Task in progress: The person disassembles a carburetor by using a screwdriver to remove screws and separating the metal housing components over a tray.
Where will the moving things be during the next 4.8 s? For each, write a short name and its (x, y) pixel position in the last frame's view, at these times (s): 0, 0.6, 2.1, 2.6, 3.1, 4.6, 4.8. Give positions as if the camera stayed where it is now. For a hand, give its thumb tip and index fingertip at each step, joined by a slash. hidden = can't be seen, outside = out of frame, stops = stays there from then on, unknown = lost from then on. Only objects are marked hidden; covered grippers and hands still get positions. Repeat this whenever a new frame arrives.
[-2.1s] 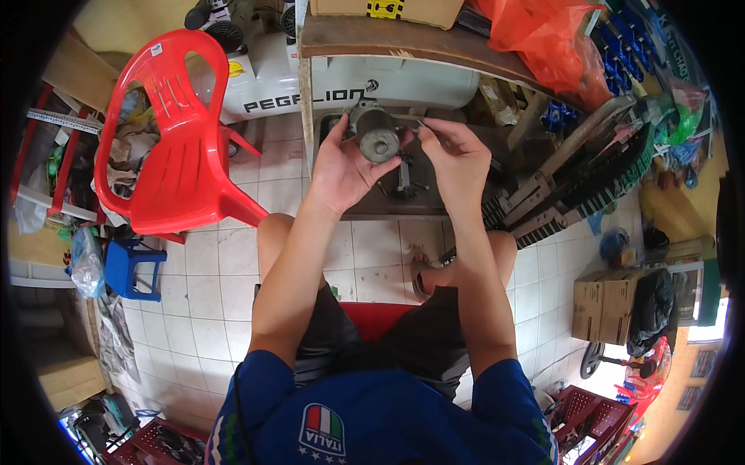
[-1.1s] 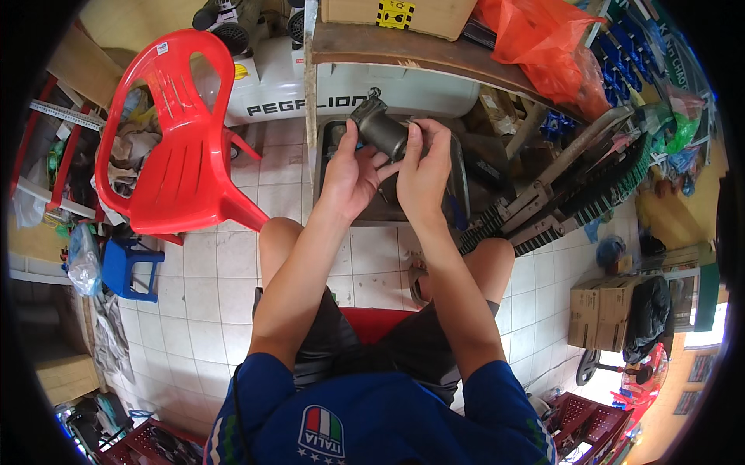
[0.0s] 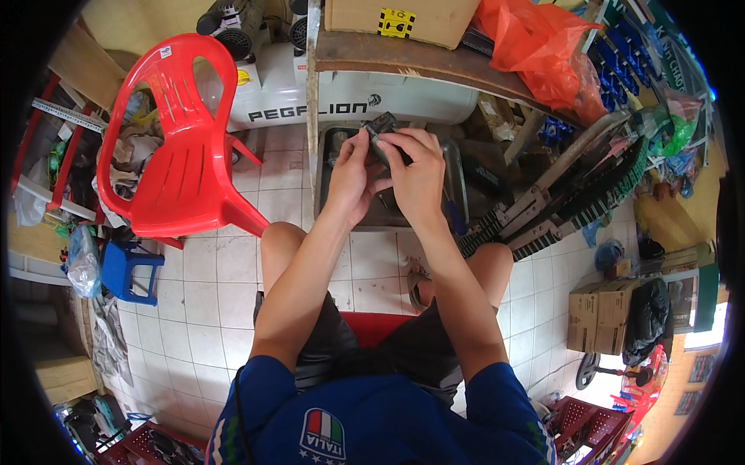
dark cylindrical metal housing: (382, 137) (379, 138) (374, 138) (375, 143) (375, 145) (356, 134) (359, 134)
long blue-handled screwdriver: (452, 214) (452, 214) (452, 214) (452, 214) (452, 214) (429, 193) (425, 194)
left hand: (362, 130)/(374, 138) (358, 129)/(371, 140) (352, 132)/(377, 141) (351, 132)/(376, 143) (350, 132)/(374, 141) (363, 131)/(360, 128) (376, 140)/(361, 129)
right hand: (384, 147)/(384, 139) (380, 150)/(384, 144) (372, 149)/(380, 136) (369, 152)/(377, 136) (383, 137)/(395, 125) (464, 232)/(469, 216) (465, 232)/(471, 215)

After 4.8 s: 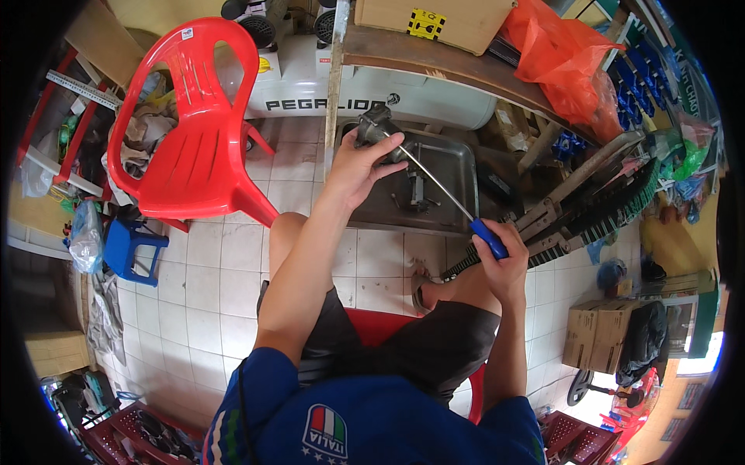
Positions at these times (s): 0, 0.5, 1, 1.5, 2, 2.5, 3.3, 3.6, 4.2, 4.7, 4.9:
right hand: (477, 238)/(484, 222) (480, 233)/(486, 216) (478, 235)/(486, 218) (472, 235)/(484, 224) (481, 239)/(493, 218) (488, 238)/(494, 220) (501, 240)/(506, 225) (504, 238)/(505, 228) (511, 239)/(512, 227) (508, 240)/(510, 227) (502, 242)/(505, 227)

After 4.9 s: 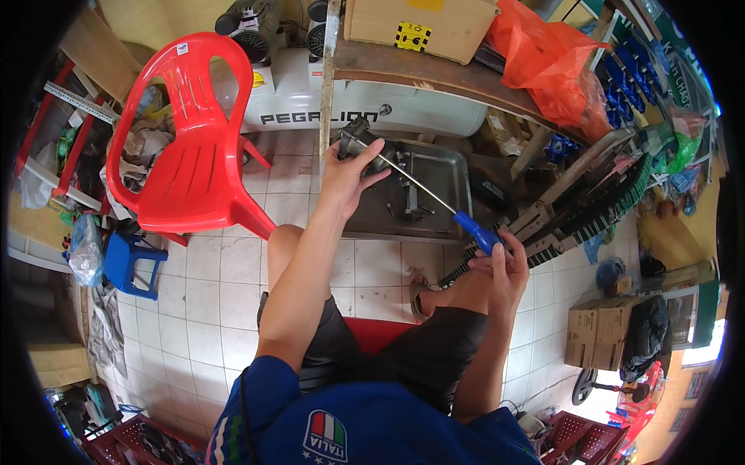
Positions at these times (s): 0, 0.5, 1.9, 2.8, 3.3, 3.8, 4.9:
long blue-handled screwdriver: (434, 196) (435, 199) (437, 201) (437, 201) (439, 204) (436, 205) (435, 212)
right hand: (496, 246)/(498, 232) (494, 246)/(498, 229) (496, 247)/(490, 232) (498, 247)/(490, 237) (502, 247)/(490, 237) (496, 246)/(485, 239) (500, 249)/(482, 244)

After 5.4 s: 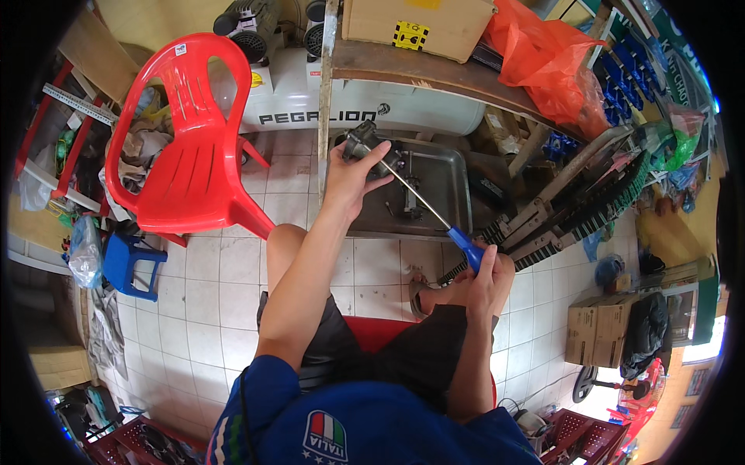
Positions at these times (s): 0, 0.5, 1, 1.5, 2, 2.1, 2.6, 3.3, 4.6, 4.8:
left hand: (387, 147)/(362, 142) (388, 147)/(361, 142) (387, 148)/(363, 142) (388, 149)/(364, 142) (385, 145)/(363, 142) (384, 144)/(361, 142) (384, 145)/(359, 141) (389, 146)/(367, 143) (391, 151)/(367, 144) (371, 137)/(370, 142)
right hand: (492, 246)/(474, 245) (493, 247)/(473, 245) (485, 250)/(471, 245) (484, 252)/(476, 249) (483, 253)/(481, 243) (482, 252)/(478, 248) (484, 255)/(473, 253) (493, 252)/(474, 252) (485, 255)/(474, 253) (469, 263)/(477, 249)

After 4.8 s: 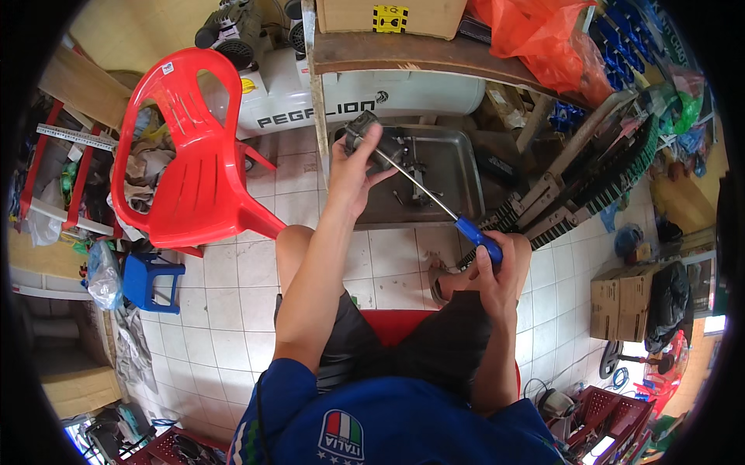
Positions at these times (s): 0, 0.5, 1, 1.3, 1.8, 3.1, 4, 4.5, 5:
long blue-handled screwdriver: (436, 200) (427, 207) (428, 205) (424, 206) (430, 209) (456, 192) stops
left hand: (367, 127)/(368, 132) (337, 121)/(368, 120) (333, 120)/(367, 122) (333, 120)/(366, 122) (339, 119)/(374, 121) (332, 121)/(371, 117) (337, 121)/(375, 117) stops
right hand: (482, 247)/(489, 232) (477, 255)/(469, 252) (463, 260)/(479, 245) (462, 260)/(475, 246) (472, 259)/(471, 255) (498, 252)/(507, 237) (497, 252)/(508, 239) (490, 257)/(501, 242) (489, 257)/(501, 242)

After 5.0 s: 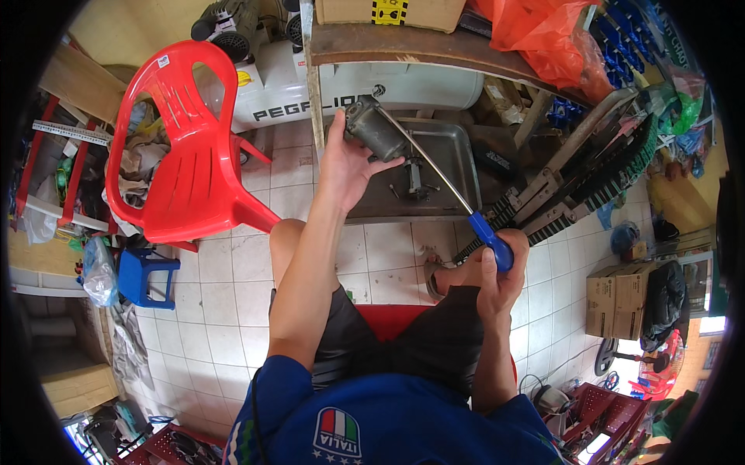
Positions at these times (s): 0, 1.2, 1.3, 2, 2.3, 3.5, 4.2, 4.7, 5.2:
dark cylindrical metal housing: (375, 129) (374, 132) (372, 131) (373, 131) (374, 132) (354, 134) (352, 139) (341, 120) (305, 120)
long blue-handled screwdriver: (452, 189) (439, 201) (439, 200) (438, 199) (438, 199) (482, 174) (451, 171) (448, 178) (448, 178)
left hand: (337, 111)/(373, 111) (339, 115)/(372, 120) (335, 115)/(368, 119) (336, 115)/(370, 120) (338, 115)/(371, 120) (321, 113)/(351, 119) (328, 113)/(352, 121) (346, 118)/(349, 116) (309, 121)/(309, 118)
right hand: (486, 252)/(498, 237) (481, 254)/(495, 235) (482, 254)/(495, 235) (480, 252)/(494, 234) (479, 252)/(494, 234) (506, 218)/(513, 212) (468, 198)/(482, 193) (463, 175)/(477, 163) (435, 138)/(433, 131)

